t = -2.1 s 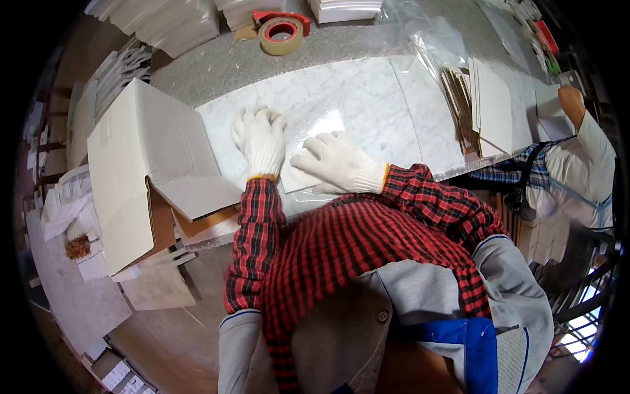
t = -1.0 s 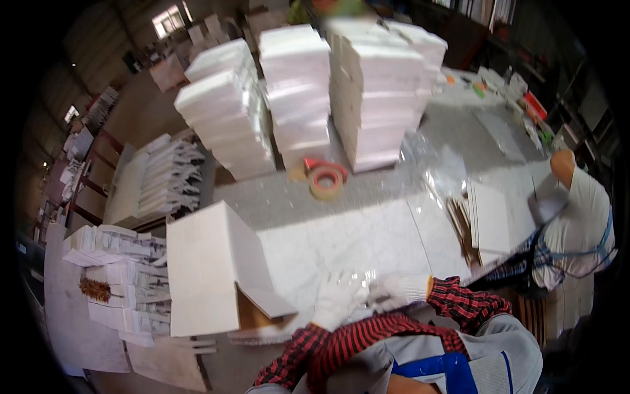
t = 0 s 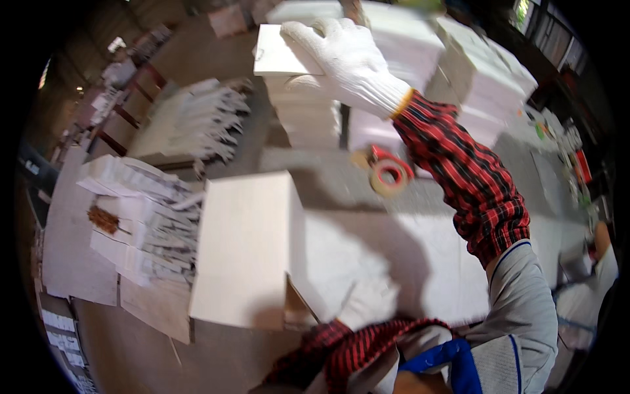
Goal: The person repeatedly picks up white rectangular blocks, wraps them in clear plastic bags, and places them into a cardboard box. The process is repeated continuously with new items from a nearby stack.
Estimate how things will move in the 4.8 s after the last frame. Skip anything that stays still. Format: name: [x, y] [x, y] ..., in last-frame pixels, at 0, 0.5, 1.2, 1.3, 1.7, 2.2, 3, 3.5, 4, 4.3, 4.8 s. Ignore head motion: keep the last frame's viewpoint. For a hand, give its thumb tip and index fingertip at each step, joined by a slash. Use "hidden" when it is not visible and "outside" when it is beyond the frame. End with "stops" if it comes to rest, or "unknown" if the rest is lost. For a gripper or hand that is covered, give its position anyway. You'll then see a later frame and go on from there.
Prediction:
white marble tile: [293, 51] [382, 280] [383, 293] [382, 291] [387, 293] [396, 286] stops
clear plastic sheet: [397, 306] [392, 322] [398, 338] [398, 338] [398, 338] [380, 317] [399, 262] [383, 254] [388, 245] [377, 258] [384, 250]
left hand: [389, 300]/[390, 292] [386, 327]/[393, 318] [357, 299]/[375, 269] [360, 303]/[368, 264] [373, 288]/[348, 262] [384, 298]/[402, 269] [369, 270]/[367, 267] [353, 264]/[348, 256] [377, 279]/[378, 269] stops
right hand: [297, 80]/[288, 32] [373, 299]/[376, 266] [392, 305]/[386, 275] [389, 308]/[395, 270] [421, 283]/[415, 281] [387, 336]/[395, 330] [402, 196]/[389, 196] [385, 206]/[374, 210] [397, 220]/[402, 204] [304, 75]/[304, 38] [301, 51]/[286, 23]

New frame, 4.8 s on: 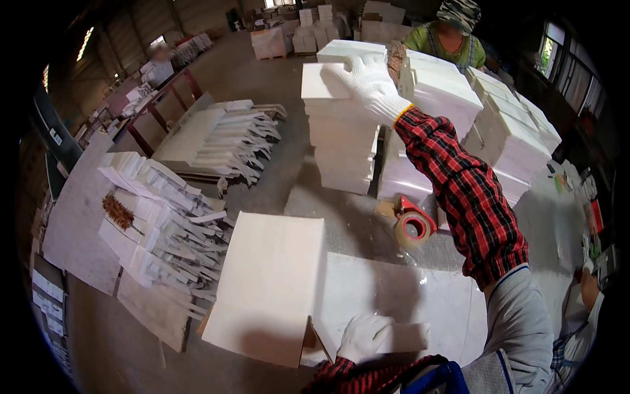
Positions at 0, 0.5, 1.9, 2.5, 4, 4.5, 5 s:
white marble tile: [330, 81] [403, 341] [398, 336] [398, 336] [398, 336] hidden hidden
white marble tile: hidden hidden hidden hidden [334, 97] [395, 334] [402, 337]
clear plastic sheet: [396, 300] [397, 298] [414, 301] [381, 366] [394, 349] [397, 359] [396, 364]
left hand: [387, 327]/[389, 321] [375, 314]/[378, 303] [385, 319]/[345, 282] [360, 372]/[378, 365] [396, 352]/[404, 343] [390, 360]/[393, 351] [374, 344]/[400, 314]
right hand: [340, 97]/[329, 66] [404, 362]/[407, 328] [443, 266]/[430, 260] [395, 379]/[393, 376] [351, 129]/[344, 86] [398, 351]/[398, 322] [404, 348]/[404, 319]

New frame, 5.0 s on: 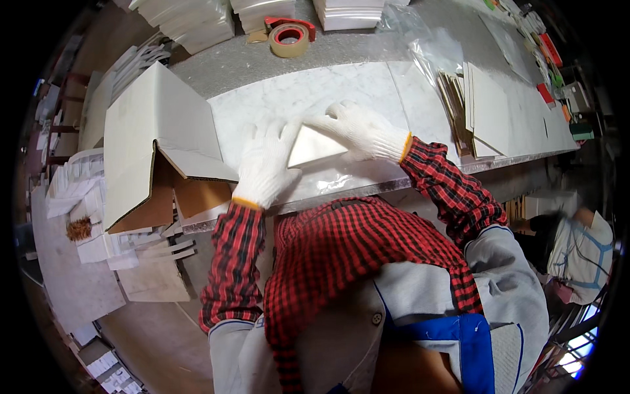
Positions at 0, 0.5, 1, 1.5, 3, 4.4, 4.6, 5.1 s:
white marble tile: [317, 142] [320, 142] [320, 155] [323, 143] [323, 143] hidden hidden hidden
gray-veined white marble tile: hidden hidden hidden hidden outside [304, 148] [307, 144] [315, 141]
clear plastic sheet: [330, 180] [325, 177] [313, 183] [314, 127] [314, 118] [303, 110] [305, 99] [300, 96]
left hand: [292, 164]/[298, 113] [308, 163]/[287, 112] [313, 169]/[310, 129] [301, 163]/[296, 118] [301, 131]/[293, 118] [290, 124]/[286, 113] [286, 118]/[283, 108] [271, 92]/[259, 80]
right hand: [330, 157]/[311, 121] [371, 148]/[371, 140] [338, 182]/[322, 153] [339, 86]/[339, 85] [167, 0]/outside [320, 166]/[292, 128] [326, 165]/[295, 127] [325, 103]/[327, 72]

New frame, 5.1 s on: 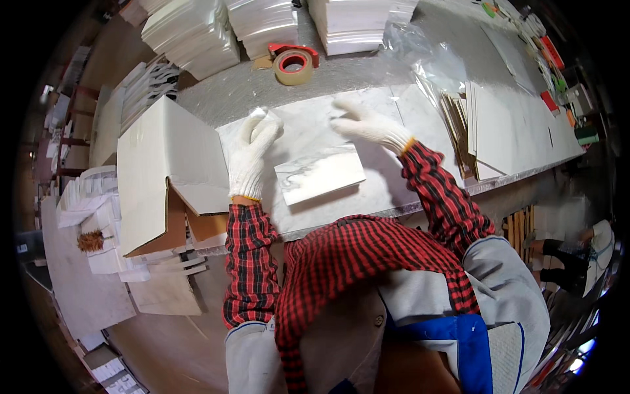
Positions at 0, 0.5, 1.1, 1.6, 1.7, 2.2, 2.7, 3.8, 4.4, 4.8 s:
white marble tile stack: [323, 188] [323, 188] [323, 188] [323, 188] [323, 188] [323, 188] [332, 178] [323, 174] [319, 175] [320, 183]
clear plastic sheet: [305, 128] [309, 134] [312, 151] [300, 131] [304, 136] [323, 188] [350, 191] [327, 178] [319, 175] [320, 183]
left hand: [277, 126]/[264, 112] [276, 140]/[264, 121] [280, 160]/[269, 137] [269, 123]/[257, 106] [272, 128]/[261, 110] [291, 222]/[295, 212] [331, 184]/[323, 149] [312, 192]/[304, 147] [291, 170]/[276, 164] [311, 196]/[283, 171]
right hand: [330, 135]/[331, 101] [341, 119]/[329, 99] [341, 131]/[330, 108] [316, 126]/[297, 105] [324, 132]/[313, 119] [369, 195]/[366, 192] [377, 210]/[375, 195] [346, 177]/[323, 146] [340, 147]/[354, 130] [338, 185]/[350, 146]

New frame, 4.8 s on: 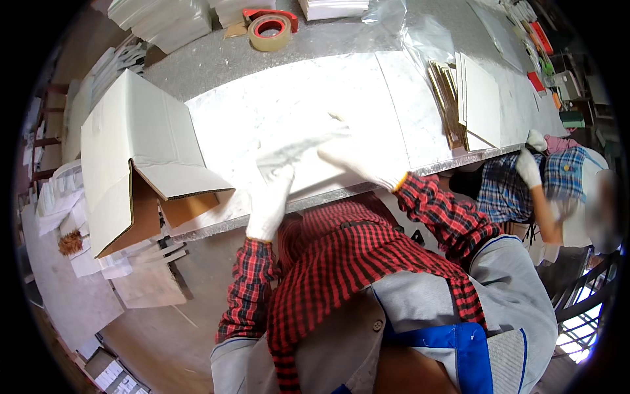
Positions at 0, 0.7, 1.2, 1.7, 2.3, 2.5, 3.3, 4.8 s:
white marble tile stack: [301, 153] [304, 147] [297, 150] [332, 218] [296, 247] [238, 234] [199, 136] hidden
clear plastic sheet: [301, 153] [304, 147] [298, 149] [333, 216] [297, 246] [239, 231] [201, 134] hidden
white cardboard box: [143, 163] [143, 163] [143, 163] [143, 163] [156, 167] [161, 173] [159, 165] [188, 133]
left hand: [291, 167]/[259, 142] [308, 183]/[257, 141] [304, 180]/[252, 126] [320, 234]/[282, 167] [116, 195]/[111, 172] [114, 182]/[124, 164] [122, 177]/[134, 145] [124, 87]/[134, 72]
right hand: [322, 155]/[333, 113] [326, 156]/[345, 104] [319, 169]/[286, 122] [347, 236]/[314, 179] [310, 266]/[295, 214] [250, 251]/[244, 199] [169, 127]/[195, 136] [155, 155]/[169, 150]

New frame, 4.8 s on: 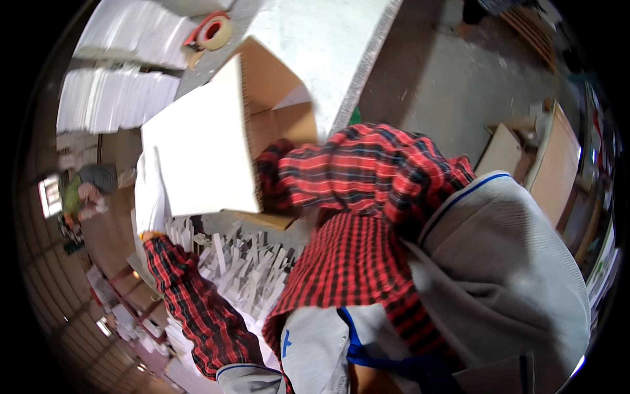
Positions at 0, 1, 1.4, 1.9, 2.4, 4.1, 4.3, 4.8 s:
white cardboard box: [228, 133] [226, 151] [222, 167] stops
left hand: [147, 158]/[147, 154] [146, 163]/[149, 159] [118, 233]/[120, 226] [340, 34]/[338, 41] [272, 16]/[266, 34] [276, 11]/[265, 14] outside outside
right hand: [220, 178]/[230, 169] [205, 167]/[221, 158] [261, 146]/[270, 158] outside/[258, 1] outside unknown

